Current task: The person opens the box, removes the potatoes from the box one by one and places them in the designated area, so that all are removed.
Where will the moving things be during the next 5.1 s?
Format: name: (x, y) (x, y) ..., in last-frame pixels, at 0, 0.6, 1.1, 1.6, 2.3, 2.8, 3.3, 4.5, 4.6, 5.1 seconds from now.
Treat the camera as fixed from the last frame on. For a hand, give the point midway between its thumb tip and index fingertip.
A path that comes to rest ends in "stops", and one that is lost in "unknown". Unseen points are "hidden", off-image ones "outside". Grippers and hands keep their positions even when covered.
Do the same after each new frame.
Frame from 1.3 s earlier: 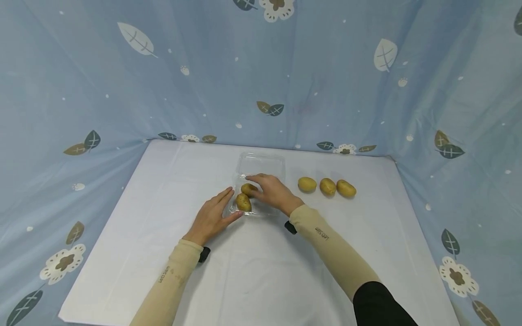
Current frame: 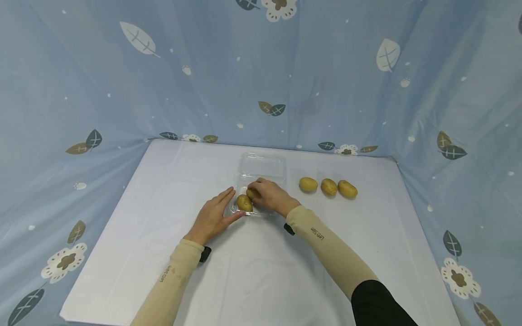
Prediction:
small oblong potato: (253, 193) (255, 194) (256, 193) (260, 186) (287, 175) (310, 176) (343, 176) (366, 190) stops
right hand: (248, 196) (249, 198) (250, 195) (255, 187) (281, 175) (306, 176) (340, 176) (365, 188) stops

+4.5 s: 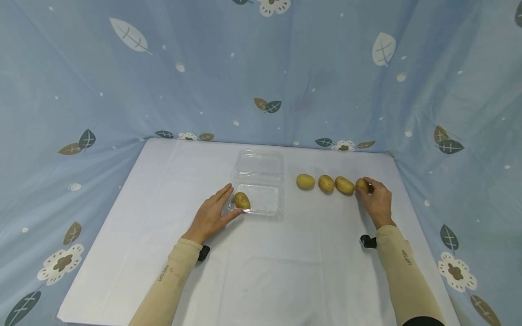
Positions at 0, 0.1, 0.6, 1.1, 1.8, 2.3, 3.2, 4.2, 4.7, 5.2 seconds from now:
right hand: (362, 184) (362, 185) (363, 186) (364, 187) (352, 170) (315, 165) (255, 186) (235, 199) stops

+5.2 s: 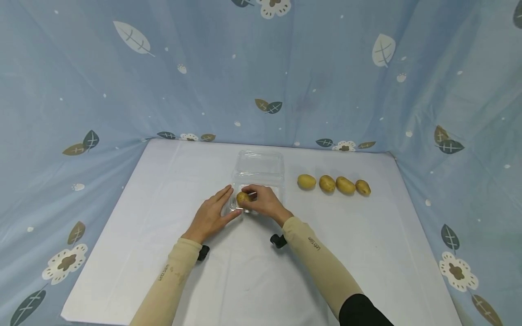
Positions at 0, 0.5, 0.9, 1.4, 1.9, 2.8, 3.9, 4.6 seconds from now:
egg-shaped potato: (244, 199) (252, 188) (269, 181) (307, 173) (344, 173) (386, 185) (379, 188) (378, 189)
right hand: (238, 198) (248, 187) (266, 180) (306, 172) (345, 172) (387, 182) (382, 186) (382, 186)

